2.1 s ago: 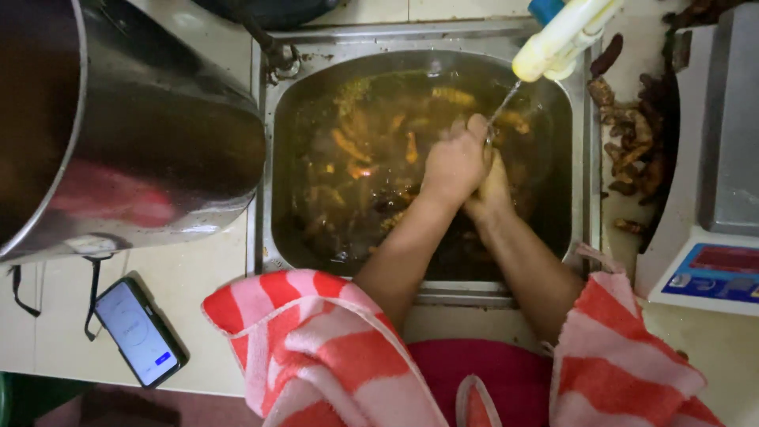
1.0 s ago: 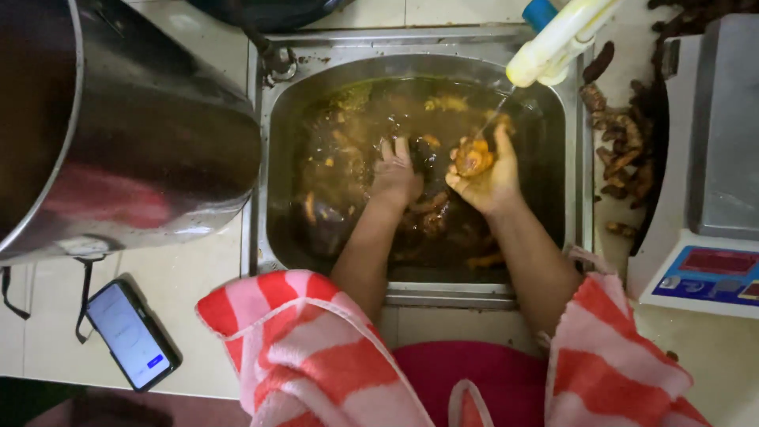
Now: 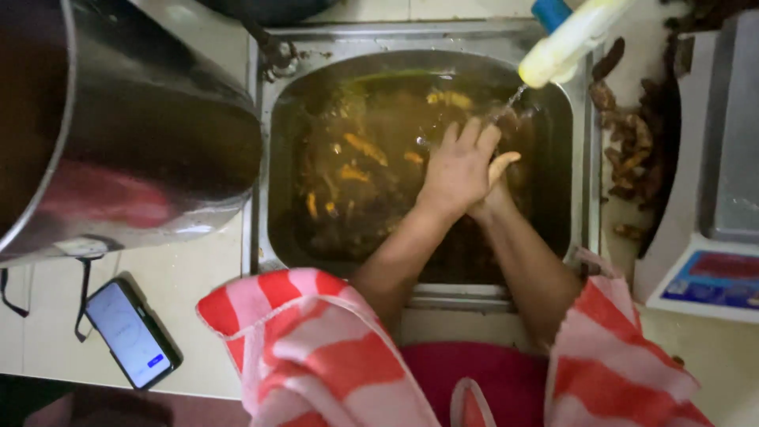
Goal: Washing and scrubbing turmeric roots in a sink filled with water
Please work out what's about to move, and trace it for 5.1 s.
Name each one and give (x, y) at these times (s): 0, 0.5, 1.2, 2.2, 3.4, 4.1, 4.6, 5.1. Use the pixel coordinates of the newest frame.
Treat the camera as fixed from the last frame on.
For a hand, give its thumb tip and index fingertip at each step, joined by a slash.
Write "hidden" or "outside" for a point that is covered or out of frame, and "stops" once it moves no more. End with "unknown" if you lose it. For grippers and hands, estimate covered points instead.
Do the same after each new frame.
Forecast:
large round turmeric root: (476, 159) (475, 159) hidden (484, 179) (466, 163) (469, 180) (467, 182) (465, 174)
dark steel wool scrubber: (416, 151) (414, 150) hidden (485, 157) (416, 148) (476, 134) (469, 136) (465, 130)
left hand: (504, 151)/(485, 140) (434, 160)/(408, 137) (494, 136)/(480, 127) (490, 167)/(482, 140) (425, 157)/(406, 135) (478, 134)/(467, 126) (485, 135)/(467, 130) (479, 128)/(462, 127)
right hand: (479, 149)/(464, 154) (491, 136)/(474, 140) (484, 133)/(469, 142) (492, 139)/(468, 144) (481, 148)/(459, 145) (482, 151)/(462, 153) (479, 140)/(469, 144) (471, 142)/(458, 147)

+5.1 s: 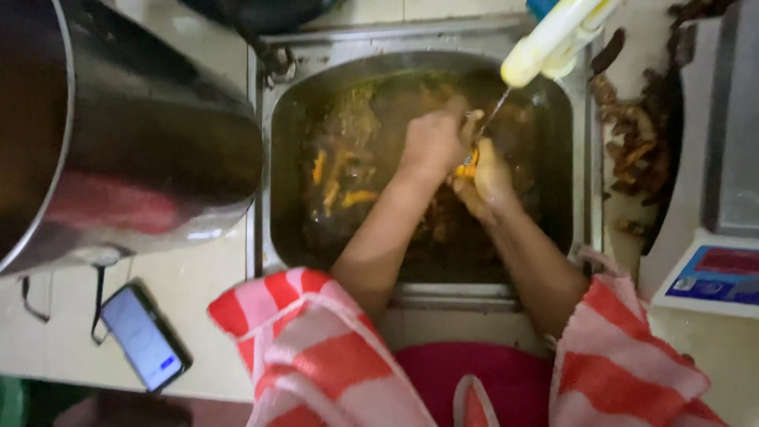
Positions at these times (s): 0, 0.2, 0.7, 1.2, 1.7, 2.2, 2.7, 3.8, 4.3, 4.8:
large round turmeric root: (467, 167) (481, 163) (470, 156) (474, 177) (452, 175) (462, 165) (462, 185) (462, 174) (458, 169) (471, 162)
dark steel wool scrubber: (465, 122) (467, 125) (472, 132) (477, 139) (421, 154) hidden hidden (461, 122) (453, 123) (446, 131)
left hand: (478, 120)/(462, 119) (491, 132)/(483, 120) (416, 162)/(399, 135) (481, 147)/(469, 138) (441, 140)/(421, 139) (413, 170)/(408, 148) (475, 140)/(458, 139) (483, 120)/(461, 120) (464, 126)/(447, 121) (463, 144)/(449, 120)
right hand: (473, 135)/(460, 140) (481, 134)/(468, 143) (476, 136)/(471, 127) (486, 141)/(485, 148) (455, 150)/(455, 143) (463, 143)/(458, 150) (466, 149)/(454, 149) (475, 146)/(460, 163) (466, 149)/(456, 162) (478, 116)/(456, 142)

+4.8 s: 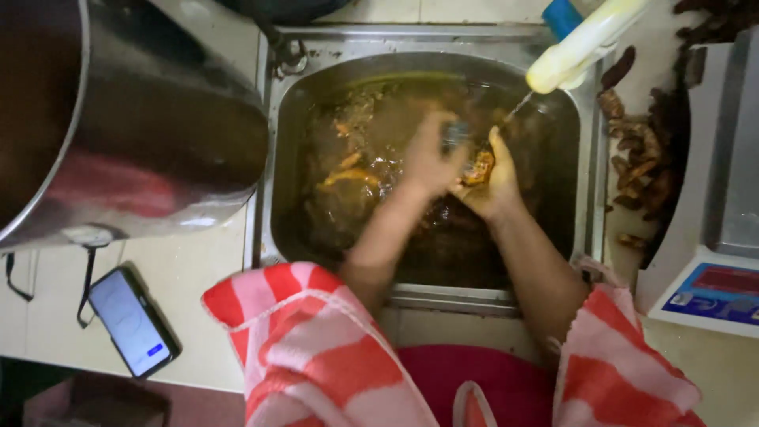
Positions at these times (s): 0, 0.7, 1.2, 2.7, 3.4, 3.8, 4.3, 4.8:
dark steel wool scrubber: (454, 135) (488, 131) (471, 117) (472, 146) (478, 120) (484, 126) (474, 165) hidden
left hand: (470, 149)/(458, 124) (503, 132)/(485, 122) (486, 113)/(470, 111) (486, 157)/(472, 134) (500, 118)/(479, 128) (500, 120)/(478, 127) (477, 148)/(462, 137) (505, 152)/(496, 141)
right hand: (488, 123)/(464, 146) (485, 139)/(483, 148) (491, 132)/(482, 137) (484, 136)/(463, 150) (490, 141)/(476, 155) (492, 140)/(482, 155) (488, 138)/(469, 149) (478, 141)/(471, 157)

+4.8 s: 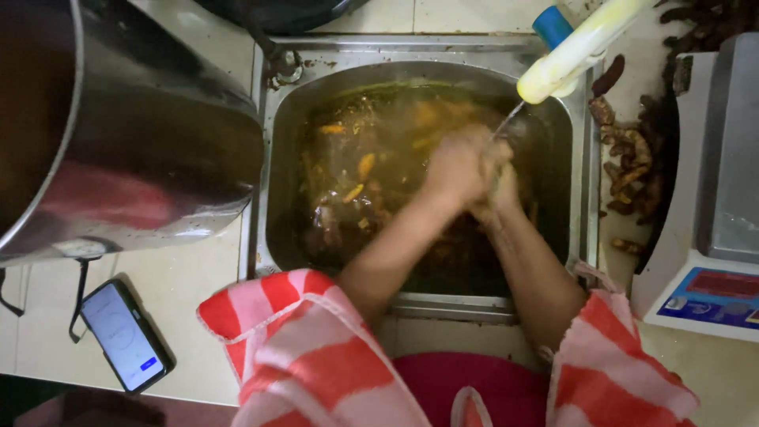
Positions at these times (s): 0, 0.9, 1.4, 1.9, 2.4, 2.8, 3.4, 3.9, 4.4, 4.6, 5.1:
dark steel wool scrubber: hidden hidden (487, 145) (491, 144) (418, 156) (489, 151) (423, 148) (473, 134) (464, 119) (428, 145) (490, 152)
left hand: (498, 155)/(490, 145) (423, 171)/(407, 165) (502, 149)/(483, 138) (504, 143)/(486, 137) (429, 165)/(410, 152) (494, 145)/(479, 141) (446, 154)/(425, 132) (482, 136)/(464, 135) (473, 124)/(456, 116) (442, 150)/(420, 136) (495, 161)/(480, 143)
right hand: (472, 145)/(465, 160) (487, 139)/(465, 147) (472, 145)/(459, 155) (488, 149)/(469, 157) (500, 127)/(470, 152) (484, 150)/(474, 162) (492, 131)/(463, 152) (481, 159)/(466, 167) (497, 146)/(485, 147) (501, 131)/(489, 138) (490, 136)/(465, 148)

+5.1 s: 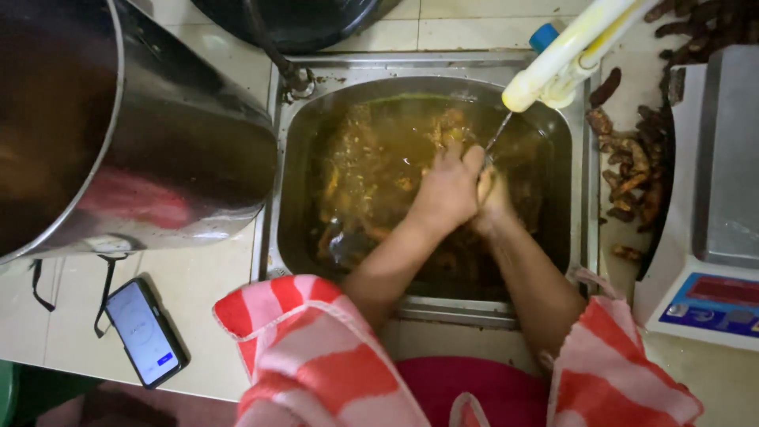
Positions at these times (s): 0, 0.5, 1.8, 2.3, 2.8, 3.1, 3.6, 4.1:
large round turmeric root: hidden hidden (475, 193) (471, 161) (469, 165) (468, 168) (479, 181) (471, 188)
dark steel wool scrubber: (486, 161) hidden hidden hidden (475, 149) (410, 125) (459, 160) (465, 157)
left hand: (491, 170)/(477, 153) (492, 165)/(479, 156) (488, 155)/(467, 146) (422, 179)/(398, 161) (480, 156)/(464, 145) (432, 124)/(411, 124) (467, 162)/(465, 145) (470, 175)/(461, 145)
right hand: (488, 147)/(464, 159) (491, 152)/(477, 154) (476, 156)/(462, 168) (491, 150)/(470, 145) (475, 153)/(474, 157) (480, 160)/(490, 147) (482, 158)/(477, 157) (470, 157)/(458, 173)

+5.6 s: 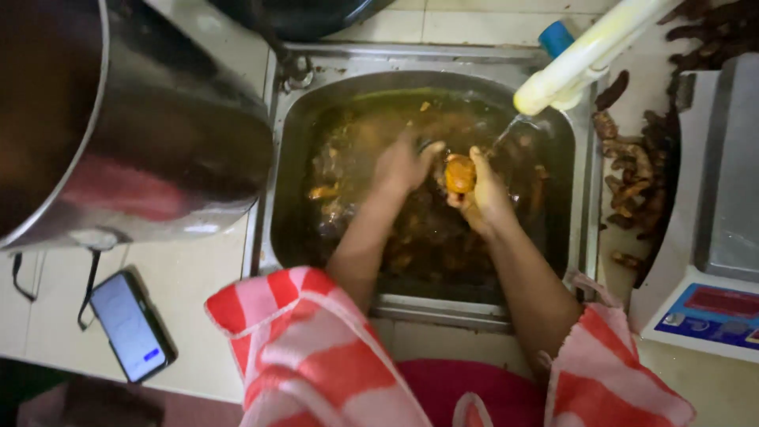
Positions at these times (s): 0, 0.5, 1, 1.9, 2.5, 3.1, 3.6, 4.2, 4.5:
large round turmeric root: (459, 173) (463, 172) (467, 170) (444, 180) outside hidden hidden hidden hidden
dark steel wool scrubber: (420, 147) (411, 163) (403, 178) (405, 202) (406, 223) (406, 223) (404, 186) (382, 177) hidden
left hand: (441, 148)/(419, 141) (474, 179)/(464, 159) (416, 184)/(406, 174) (441, 191)/(439, 170) (17, 175)/outside (13, 179)/outside (415, 208)/(414, 188) (379, 158)/(375, 164) (460, 197)/(452, 177)
right hand: (471, 151)/(455, 163) (469, 157)/(458, 170) (477, 148)/(459, 165) (463, 165)/(459, 160) (451, 214)/(448, 187) (442, 201)/(442, 197) (392, 253)/(383, 248) (437, 186)/(427, 191) (461, 164)/(450, 185)

